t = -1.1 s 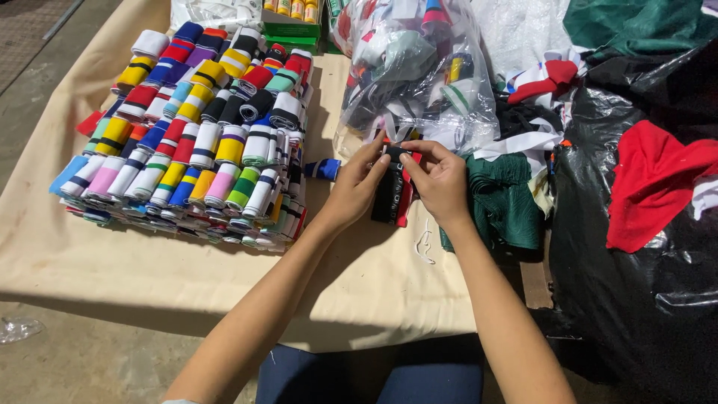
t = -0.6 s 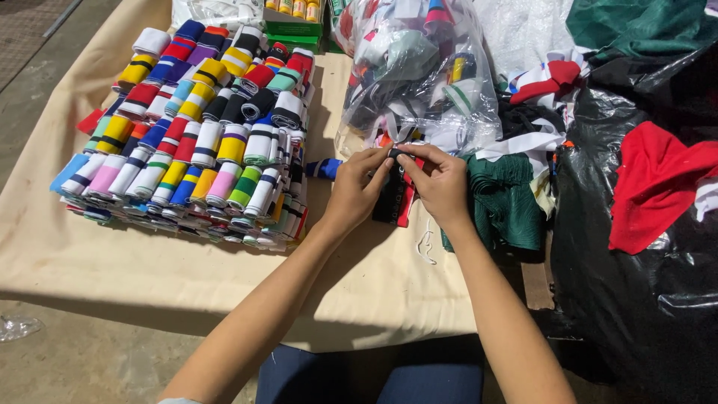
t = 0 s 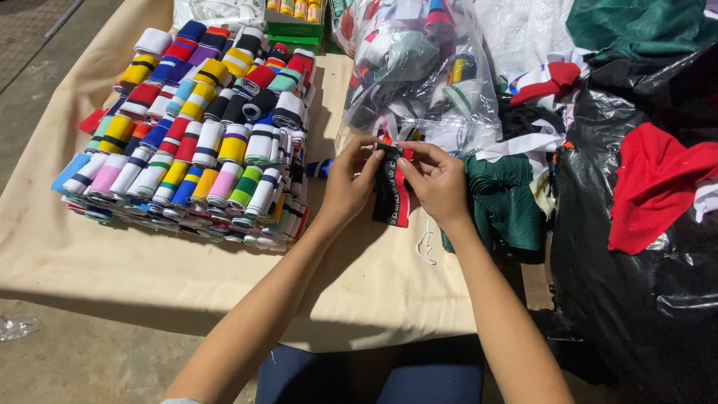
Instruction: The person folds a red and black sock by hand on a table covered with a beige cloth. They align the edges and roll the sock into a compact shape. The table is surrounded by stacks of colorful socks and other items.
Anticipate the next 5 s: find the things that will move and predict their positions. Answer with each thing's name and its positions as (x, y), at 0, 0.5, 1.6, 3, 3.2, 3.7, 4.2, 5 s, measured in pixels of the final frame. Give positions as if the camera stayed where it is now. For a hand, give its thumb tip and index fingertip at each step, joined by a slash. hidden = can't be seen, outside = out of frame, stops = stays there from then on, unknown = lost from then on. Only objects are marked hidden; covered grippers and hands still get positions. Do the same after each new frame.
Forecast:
red and black sock: (392, 184) (390, 184) (392, 176) (391, 169) (390, 170) (392, 171) (395, 168) (396, 166)
left hand: (379, 148)/(384, 139) (382, 154)/(392, 136) (382, 152)/(388, 137) (392, 169)/(385, 153) (385, 161)/(382, 148) (393, 165)/(383, 139) (394, 160)/(381, 133) (391, 164)/(366, 132)

